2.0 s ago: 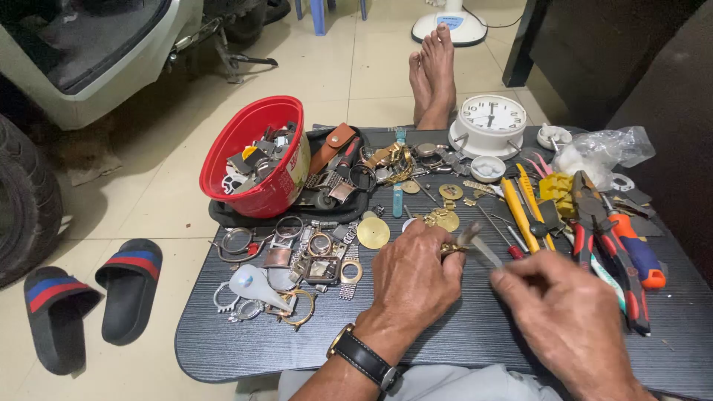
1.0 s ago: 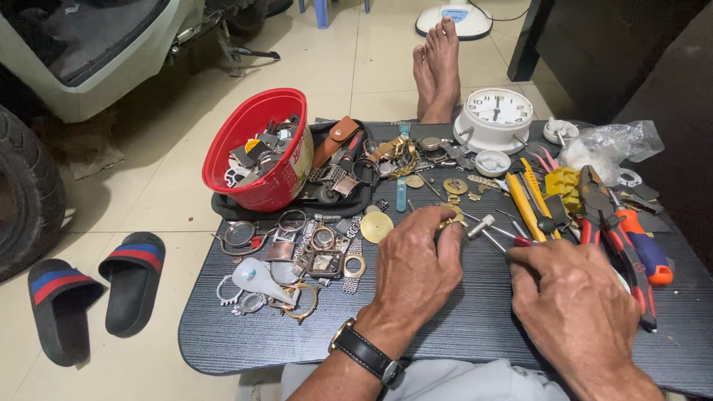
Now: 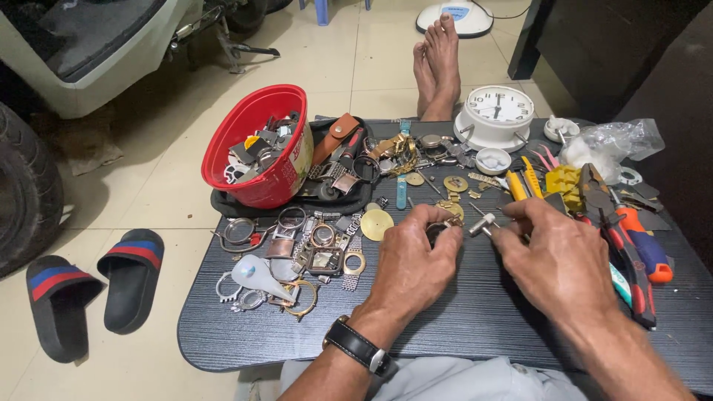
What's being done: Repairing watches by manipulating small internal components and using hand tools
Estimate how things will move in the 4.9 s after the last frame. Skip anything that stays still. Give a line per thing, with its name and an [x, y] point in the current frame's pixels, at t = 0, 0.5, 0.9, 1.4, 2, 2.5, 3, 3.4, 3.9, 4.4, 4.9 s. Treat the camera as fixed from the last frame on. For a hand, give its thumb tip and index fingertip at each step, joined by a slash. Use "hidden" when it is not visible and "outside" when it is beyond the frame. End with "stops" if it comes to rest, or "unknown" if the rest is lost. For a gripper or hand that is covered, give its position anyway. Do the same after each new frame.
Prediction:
small metal hammer: [488, 231] [490, 232] [563, 222] [563, 226] [563, 234] stops
gold watch case with link band: [439, 229] [447, 231] [448, 220] [429, 227] [426, 227] [425, 226] [436, 214] [440, 214] [445, 225] stops
left hand: [454, 233]/[450, 223] [437, 215]/[449, 213] [444, 219]/[449, 214] [447, 223]/[449, 222] [444, 220]/[446, 220] [445, 221]/[446, 218] [424, 213]/[430, 207] [429, 216]/[435, 214] [430, 215]/[440, 218] stops
right hand: [505, 235]/[513, 214] [507, 248]/[512, 228] [561, 202]/[565, 189] [494, 216]/[496, 214] [493, 223]/[499, 219] [477, 231]/[479, 222] [458, 207]/[452, 202] [455, 216]/[454, 213] [459, 204]/[464, 191] [453, 214]/[453, 201] [453, 214]/[454, 200]

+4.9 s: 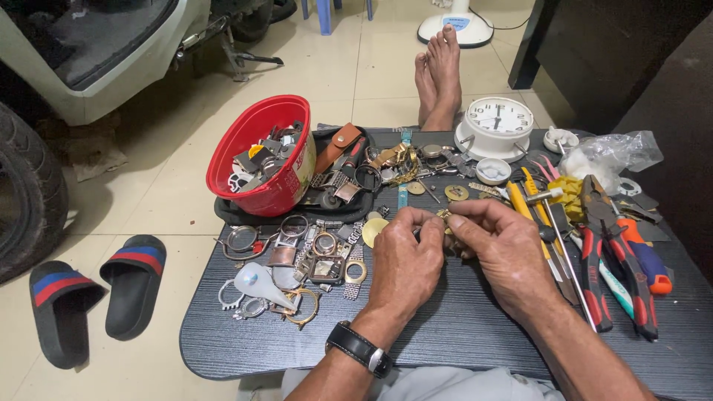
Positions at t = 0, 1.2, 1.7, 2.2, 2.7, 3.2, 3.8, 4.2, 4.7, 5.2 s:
gold watch case with link band: [448, 231] [449, 238] [455, 232] [425, 237] [430, 235] [434, 234] [425, 234] hidden hidden hidden
left hand: [428, 224]/[437, 228] [433, 225]/[443, 225] [446, 233]/[452, 236] [441, 233]/[451, 237] [431, 223]/[443, 230] [421, 217]/[433, 224] [404, 210]/[414, 216] [394, 207]/[405, 211] stops
right hand: [453, 221]/[453, 208] [459, 228]/[456, 211] [460, 216]/[454, 216] [483, 206]/[475, 209] [462, 229]/[459, 227] [477, 228]/[471, 221] [467, 232]/[460, 221] [446, 239]/[438, 225] [466, 240]/[467, 227] [456, 242]/[449, 232]

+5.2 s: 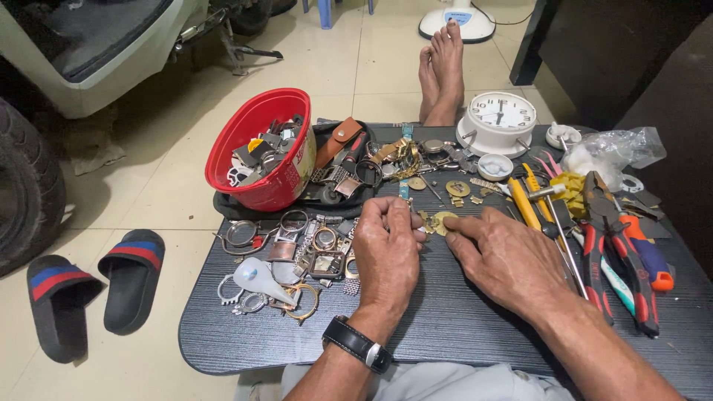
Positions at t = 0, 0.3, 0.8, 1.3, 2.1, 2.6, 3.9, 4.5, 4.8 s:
round brass watch plate: [444, 223] [455, 223] [458, 229] [468, 237] [498, 202] stops
left hand: [396, 203]/[407, 208] [397, 204]/[408, 209] [398, 205]/[408, 209] [396, 203]/[407, 208] [387, 202]/[397, 205] [391, 204]/[402, 207] [446, 218]/[444, 223] [443, 215]/[453, 224] [438, 216]/[450, 223]
right hand: [457, 239]/[450, 229] [454, 232]/[470, 217] [459, 241]/[472, 223] [473, 253]/[469, 227] [457, 234]/[458, 224] [440, 243]/[442, 248] [480, 227]/[467, 213] [480, 222]/[473, 205] [473, 216]/[477, 210]

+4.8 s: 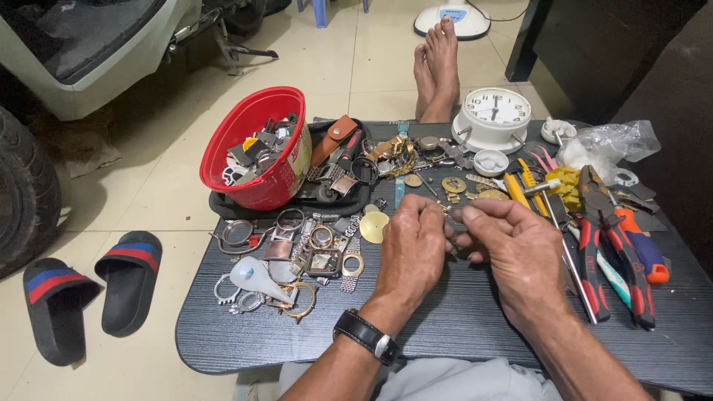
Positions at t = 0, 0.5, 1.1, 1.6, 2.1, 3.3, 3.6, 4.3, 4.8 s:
gold watch case with link band: [451, 223] [445, 225] [456, 227] [454, 229] [458, 236] [445, 224] [446, 225] [443, 225] [441, 223]
left hand: [433, 212]/[446, 219] [432, 210]/[446, 217] [434, 213]/[450, 221] [437, 223]/[448, 227] [449, 227]/[452, 231] [431, 211]/[435, 222] [431, 212]/[438, 223] [428, 213]/[436, 222] [426, 209]/[435, 220]
right hand: [468, 212]/[472, 206] [445, 225]/[454, 215] [462, 210]/[467, 200] [458, 213]/[462, 206] [458, 218]/[461, 210] [457, 231]/[461, 219] [460, 232]/[454, 215] [454, 236]/[455, 215] [454, 227]/[458, 213]

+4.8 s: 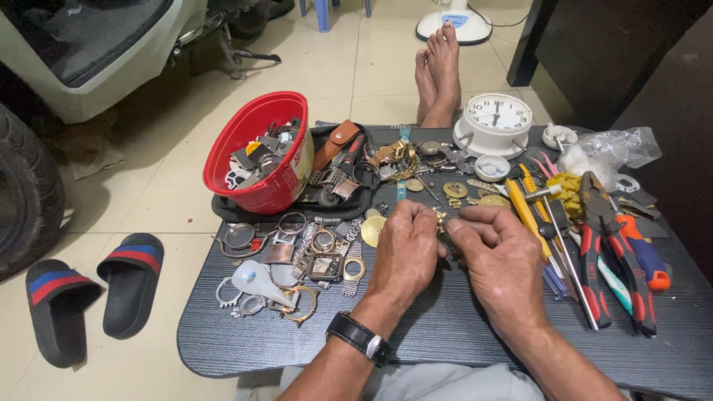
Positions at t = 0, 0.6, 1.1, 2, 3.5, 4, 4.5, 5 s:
right hand: [455, 232]/[459, 219] [456, 232]/[460, 219] [459, 233]/[457, 222] [457, 240]/[452, 213] [459, 242]/[454, 218] [462, 233]/[473, 216] [462, 233]/[474, 218] [463, 234]/[469, 226]

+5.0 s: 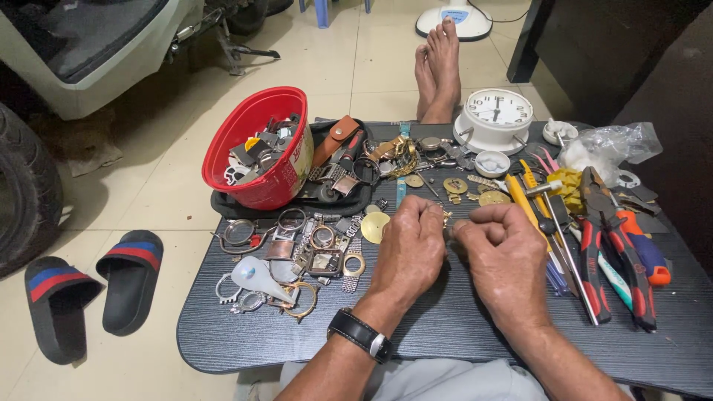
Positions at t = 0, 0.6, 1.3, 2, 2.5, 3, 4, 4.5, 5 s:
gold watch case with link band: [447, 222] [444, 220] [447, 217] [448, 234] [449, 232] [438, 231] [444, 237] stops
left hand: [435, 210]/[436, 220] [433, 209]/[439, 220] [436, 214]/[436, 218] [452, 228]/[453, 225] [440, 226]/[445, 229] [432, 215]/[440, 217] [438, 218]/[442, 220] stops
right hand: [463, 230]/[469, 222] [466, 232]/[455, 207] [454, 222]/[446, 234] [461, 223]/[453, 235] [456, 228]/[447, 230] [461, 233]/[466, 197] [456, 230]/[468, 208] stops

